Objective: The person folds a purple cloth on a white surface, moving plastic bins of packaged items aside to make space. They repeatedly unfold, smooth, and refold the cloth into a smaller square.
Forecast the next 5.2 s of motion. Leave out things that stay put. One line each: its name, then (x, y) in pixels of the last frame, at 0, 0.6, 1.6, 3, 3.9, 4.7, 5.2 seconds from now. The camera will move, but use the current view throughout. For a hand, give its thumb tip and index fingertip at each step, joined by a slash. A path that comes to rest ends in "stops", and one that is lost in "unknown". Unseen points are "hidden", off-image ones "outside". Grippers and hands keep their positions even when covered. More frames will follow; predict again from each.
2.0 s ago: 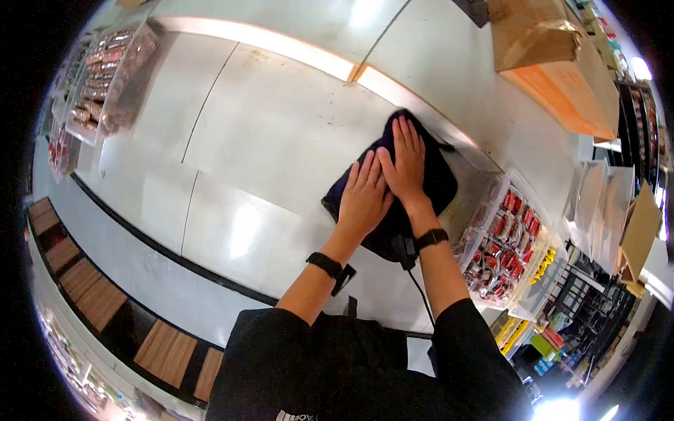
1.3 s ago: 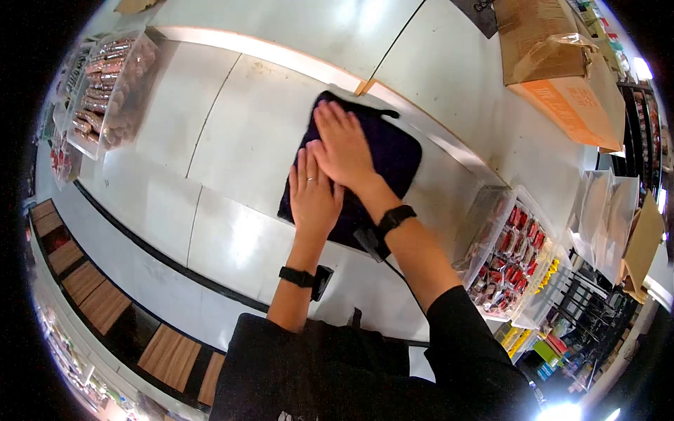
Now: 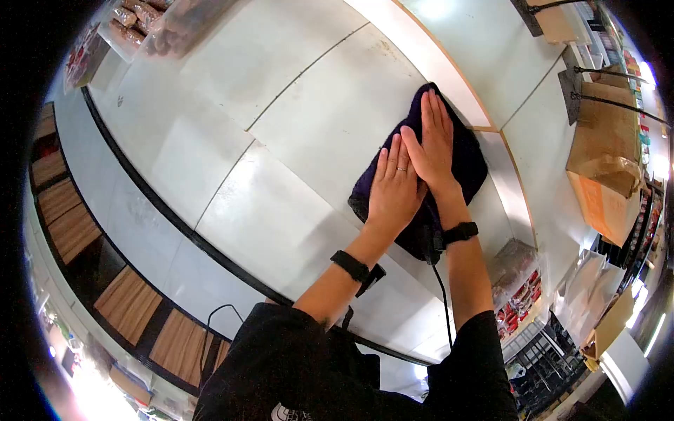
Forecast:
purple cloth: (421, 174) (391, 123) (415, 161) (390, 125) (328, 143) (267, 271) (325, 291)
left hand: (426, 174)/(413, 139) (382, 111)/(361, 75) (426, 179)/(421, 140) (396, 127)/(374, 87) (297, 171)/(279, 164) (261, 265)/(253, 250) (303, 291)/(296, 275)
right hand: (403, 121)/(427, 86) (340, 60)/(368, 24) (424, 137)/(440, 111) (367, 74)/(383, 41) (295, 114)/(274, 90) (280, 269)/(265, 244) (372, 281)/(375, 257)

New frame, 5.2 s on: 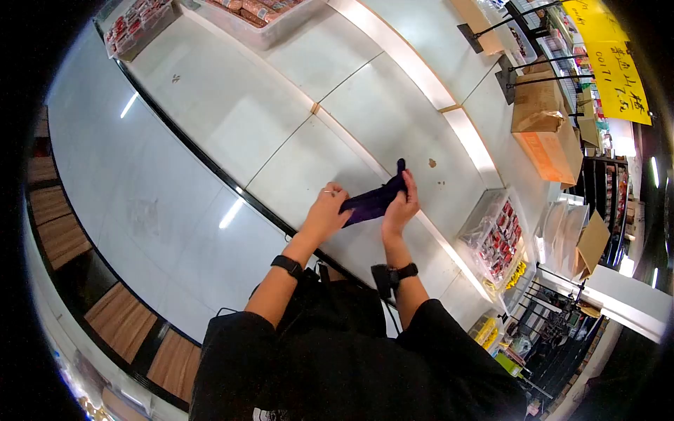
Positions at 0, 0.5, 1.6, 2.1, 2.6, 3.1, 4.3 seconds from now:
purple cloth: (375, 200) (364, 154) (308, 205) (230, 256) (176, 307) (197, 292) (434, 222)
left hand: (358, 204)/(351, 193) (336, 157)/(326, 153) (276, 209)/(270, 206) (196, 281)/(187, 274) (161, 331)/(159, 334) (166, 328)/(159, 326) (410, 213)/(408, 200)
right hand: (407, 185)/(407, 166) (361, 119)/(361, 101) (331, 181)/(326, 168) (260, 258)/(258, 248) (199, 297)/(199, 293) (203, 290)/(203, 284) (463, 216)/(467, 216)

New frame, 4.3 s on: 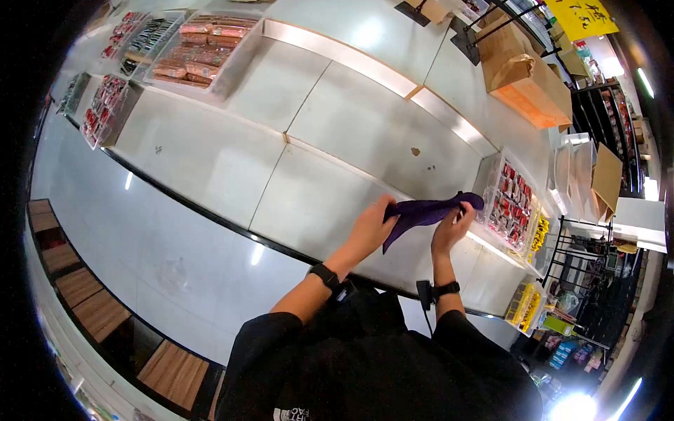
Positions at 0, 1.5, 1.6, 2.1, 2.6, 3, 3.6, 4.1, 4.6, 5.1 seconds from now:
purple cloth: (423, 213) (254, 223) (276, 231) (397, 239) (355, 136) (341, 97) (344, 102) (341, 98) (345, 109) (323, 85)
left hand: (395, 212)/(390, 200) (225, 234)/(225, 234) (241, 230)/(236, 231) (366, 221)/(361, 213) (348, 130)/(339, 114) (341, 106)/(335, 87) (340, 109)/(336, 89) (340, 116)/(336, 95) (348, 122)/(343, 101) (324, 98)/(316, 82)
right hand: (453, 198)/(458, 195) (278, 200)/(270, 184) (307, 215)/(302, 197) (440, 220)/(443, 208) (367, 104)/(375, 94) (322, 76)/(323, 59) (343, 86)/(346, 70) (342, 99)/(343, 81) (341, 100)/(345, 83) (319, 81)/(324, 66)

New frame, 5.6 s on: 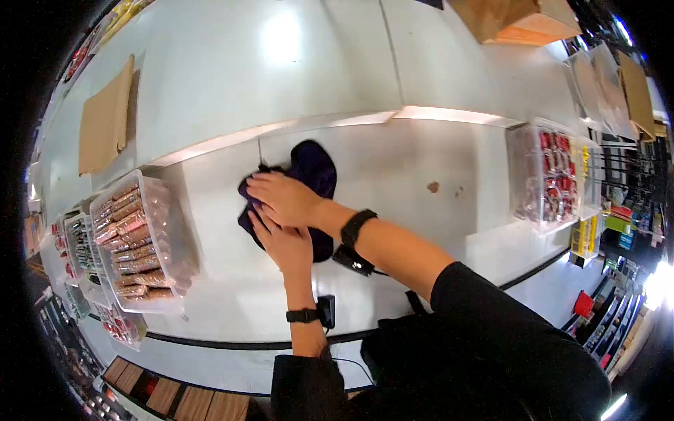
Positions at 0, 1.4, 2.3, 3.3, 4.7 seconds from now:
purple cloth: (295, 200) (377, 113) (387, 197) (345, 112) (357, 105)
left hand: (298, 222)/(272, 206) (357, 78)/(350, 71) (347, 199)/(342, 187) (323, 87)/(320, 81) (342, 70)/(338, 63)
right hand: (267, 212)/(255, 196) (378, 77)/(380, 72) (409, 181)/(415, 175) (342, 87)/(344, 77) (360, 71)/(362, 63)

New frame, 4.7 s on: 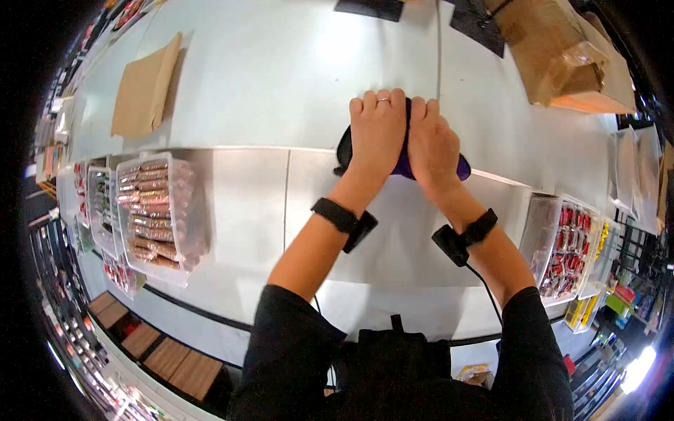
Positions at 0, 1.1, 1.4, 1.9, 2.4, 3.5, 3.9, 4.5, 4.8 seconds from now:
purple cloth: (403, 147) (398, 140) (331, 124) (277, 127) (491, 173) (450, 157) (487, 186) (462, 262) (475, 259)
left hand: (397, 107)/(395, 98) (405, 98)/(400, 90) (269, 84)/(268, 84) (287, 91)/(282, 82) (504, 143)/(507, 135) (446, 123)/(438, 120) (503, 193)/(505, 182) (466, 268)/(453, 253) (530, 292)/(514, 271)
right hand: (415, 112)/(420, 104) (422, 106)/(428, 96) (295, 88)/(297, 85) (313, 108)/(316, 97) (534, 153)/(537, 149) (458, 116)/(462, 101) (520, 184)/(525, 170) (490, 308)/(512, 288) (548, 315)/(542, 308)

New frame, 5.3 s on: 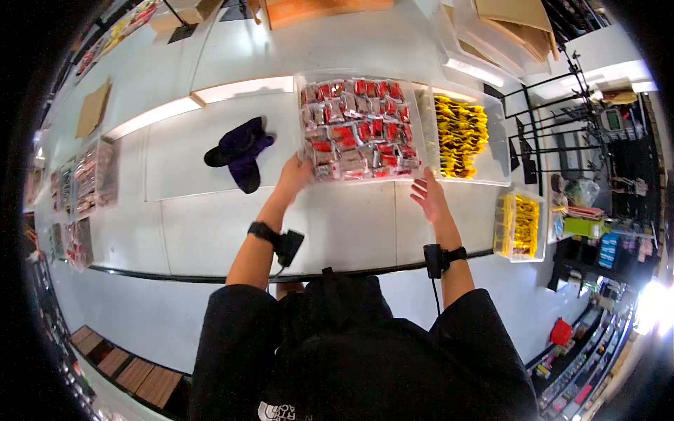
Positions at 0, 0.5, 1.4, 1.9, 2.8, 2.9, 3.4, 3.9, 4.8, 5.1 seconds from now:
purple cloth: (241, 153) (241, 153) (241, 153) (241, 153) (250, 161) (251, 174) (254, 290) (301, 353) (411, 324) (441, 316)
clear plastic bin of red packets: (358, 127) (305, 226) (139, 180) (132, 158) stops
left hand: (308, 163)/(311, 154) (248, 278)/(244, 257) (118, 210)/(121, 202) (119, 213)/(128, 213) (235, 179)/(234, 169) (229, 191)/(232, 185) (234, 311)/(237, 302) (269, 366)/(267, 366) (378, 312)/(391, 305) (393, 307)/(391, 305)
right hand: (427, 168)/(420, 172) (372, 227)/(368, 217) (161, 179)/(167, 178) (149, 162)/(158, 147) (270, 180)/(271, 164) (272, 208)/(275, 187) (285, 283)/(281, 252) (349, 303)/(339, 298) (436, 382)/(432, 357) (480, 334)/(481, 323)

